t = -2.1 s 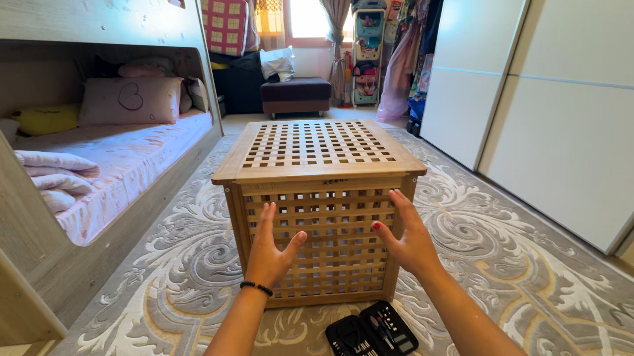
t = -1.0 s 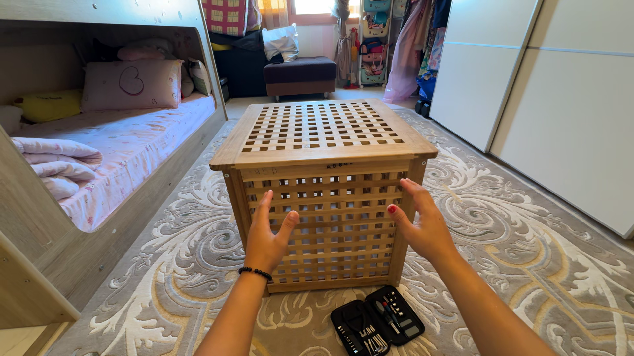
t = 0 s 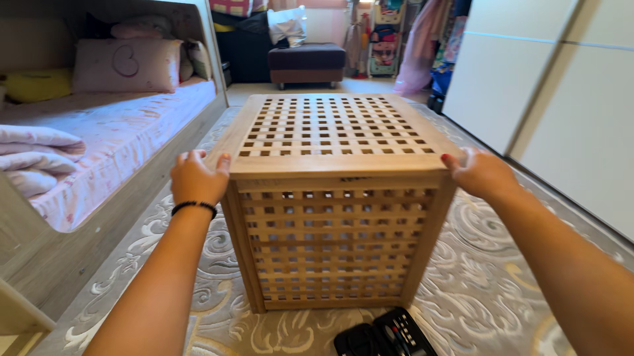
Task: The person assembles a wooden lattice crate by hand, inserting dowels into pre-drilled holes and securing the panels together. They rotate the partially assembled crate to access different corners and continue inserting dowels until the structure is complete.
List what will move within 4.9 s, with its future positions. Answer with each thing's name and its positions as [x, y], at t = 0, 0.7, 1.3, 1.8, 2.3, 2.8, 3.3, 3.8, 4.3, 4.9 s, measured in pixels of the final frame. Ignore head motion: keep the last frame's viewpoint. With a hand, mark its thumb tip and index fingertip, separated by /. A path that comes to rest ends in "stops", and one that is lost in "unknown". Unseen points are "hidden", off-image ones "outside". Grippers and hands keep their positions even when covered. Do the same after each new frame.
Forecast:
wooden lattice lid: [331, 129] [335, 124] [407, 118] [472, 194] [483, 182] [506, 200] [528, 257] [515, 286] stops
left hand: [227, 156]/[203, 153] [238, 146]/[210, 164] [306, 106]/[309, 115] [409, 123]/[405, 124] [465, 165]/[445, 163] [548, 159]/[520, 151] [432, 163]/[412, 149] [422, 176]/[418, 157] [372, 224]/[374, 207] [328, 280]/[330, 274]
right hand: [444, 156]/[465, 150] [446, 141]/[472, 165] [539, 182]/[553, 213] [529, 307]/[533, 278] [481, 256]/[495, 242] [493, 249]/[497, 247] [551, 282]/[550, 283] [531, 336]/[532, 341] [420, 294]/[422, 295] outside

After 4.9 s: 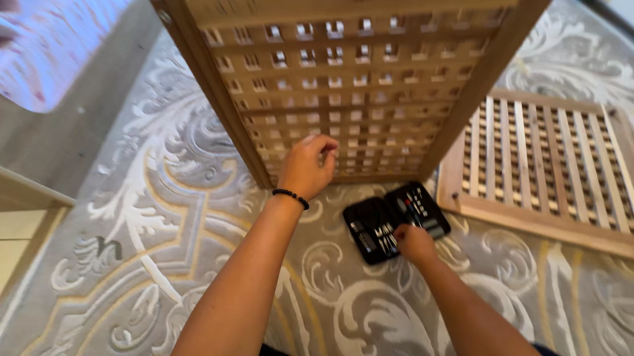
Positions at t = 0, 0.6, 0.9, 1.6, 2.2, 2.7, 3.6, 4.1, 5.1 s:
metal hex key: hidden hidden [388, 243] [399, 215] [466, 91] [488, 55] [525, 14] [520, 16] [529, 26]
silver screw: outside outside outside outside outside outside outside outside [543, 4]
left hand: [331, 153]/[333, 146] [335, 187]/[337, 182] [336, 185]/[337, 181] [370, 165]/[370, 161] [466, 89]/[469, 88] [489, 48]/[480, 61] [448, 8]/outside [444, 12]/outside [456, 18]/outside
right hand: [399, 239]/[396, 234] [391, 255]/[390, 255] [388, 248]/[389, 245] [399, 216]/[401, 223] [470, 96]/[463, 106] [489, 69]/[493, 69] [529, 12]/[533, 15] [522, 14]/[536, 32] [527, 24]/[534, 45]

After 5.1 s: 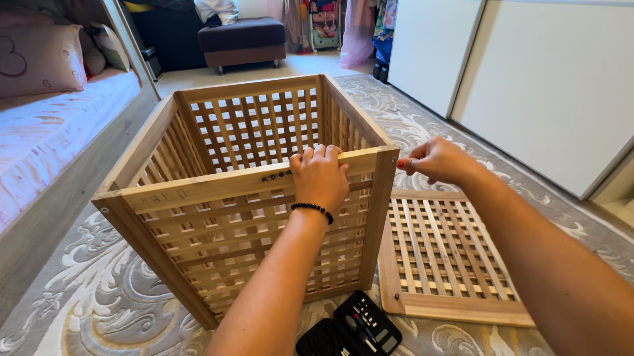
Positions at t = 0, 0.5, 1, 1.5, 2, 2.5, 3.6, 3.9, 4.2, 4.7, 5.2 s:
metal hex key: [400, 163] [403, 144] [403, 158] [403, 170] [406, 173] [408, 176] [390, 168] [384, 165] [387, 166] [393, 167] [394, 169]
left hand: [346, 168]/[339, 155] [344, 168]/[336, 156] [345, 175]/[338, 162] [355, 171]/[345, 159] [355, 172]/[345, 161] [352, 172]/[341, 162] [364, 162]/[356, 153] [378, 164]/[378, 164] [369, 164]/[367, 166] [374, 169]/[368, 152] [378, 161]/[388, 142]
right hand: [397, 164]/[409, 173] [390, 157]/[403, 138] [386, 171]/[387, 163] [404, 155]/[406, 162] [392, 172]/[387, 176] [408, 179]/[412, 190] [385, 171]/[380, 158] [389, 167]/[400, 168] [379, 163]/[370, 164] [410, 182]/[399, 171] [402, 166]/[398, 177]

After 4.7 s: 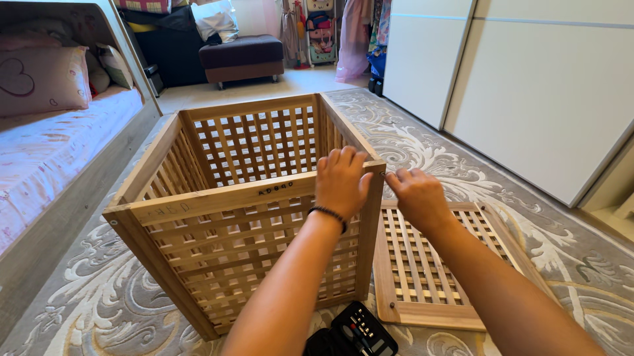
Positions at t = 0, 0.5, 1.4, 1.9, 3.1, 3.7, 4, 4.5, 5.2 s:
metal hex key: [385, 174] [387, 176] [387, 177] [387, 178] [376, 167] [380, 182] [389, 178] [398, 175] [398, 182]
left hand: [368, 176]/[362, 160] [371, 169]/[381, 151] [378, 157]/[375, 159] [361, 174]/[371, 157] [372, 166]/[391, 156] [372, 156]/[384, 153] [368, 172]/[387, 155] [334, 180]/[321, 174] [330, 182]/[311, 176]
right hand: [401, 188]/[391, 178] [394, 173]/[390, 184] [385, 161]/[385, 167] [383, 185]/[388, 189] [378, 178]/[377, 166] [369, 182]/[388, 178] [392, 186]/[393, 185] [413, 165]/[411, 161] [387, 200]/[384, 194]

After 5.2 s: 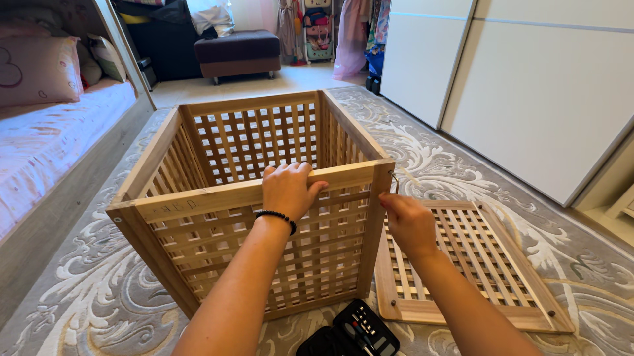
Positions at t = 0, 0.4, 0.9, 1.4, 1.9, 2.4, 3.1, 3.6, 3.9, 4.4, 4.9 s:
metal hex key: [396, 185] [401, 183] [402, 184] [403, 185] [390, 183] [399, 179] [397, 186] [391, 185] [401, 184] [378, 198] [400, 189]
right hand: [385, 203]/[382, 197] [408, 189]/[400, 196] [372, 174]/[372, 167] [409, 191]/[402, 201] [362, 199]/[363, 177] [410, 170]/[404, 176] [391, 198]/[388, 197] [379, 202]/[371, 189] [405, 196]/[403, 184] [392, 199]/[382, 182] [403, 196]/[410, 198]

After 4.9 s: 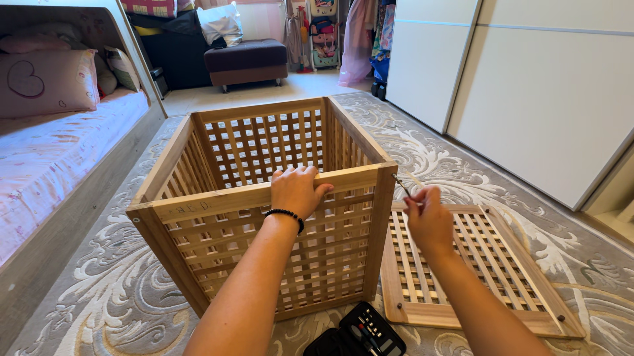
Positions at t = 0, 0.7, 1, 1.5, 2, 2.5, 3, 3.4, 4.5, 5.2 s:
black tool kit case: [358, 334] [358, 334] [358, 334] [358, 334] [358, 334] [358, 334] [358, 334] [358, 334] [358, 334] outside
metal hex key: [406, 191] [402, 185] [401, 183] [397, 186] [399, 180] hidden hidden hidden hidden hidden
silver screw: [398, 180] [398, 179] [398, 179] [399, 179] [397, 176] [398, 175] [399, 174] [401, 202] hidden outside
left hand: [332, 187]/[313, 179] [334, 188]/[315, 180] [333, 187]/[315, 180] [333, 188]/[315, 180] [334, 186]/[316, 180] [336, 186]/[317, 179] [336, 185]/[318, 178] [345, 192]/[342, 174] [354, 255]/[352, 252] [360, 250]/[357, 247]
right hand: [409, 198]/[416, 199] [393, 181]/[386, 169] [401, 208]/[387, 199] [394, 206]/[388, 200] [406, 176]/[395, 191] [395, 174]/[398, 190] [400, 176]/[400, 191] [411, 215]/[404, 220] outside/[406, 349] outside

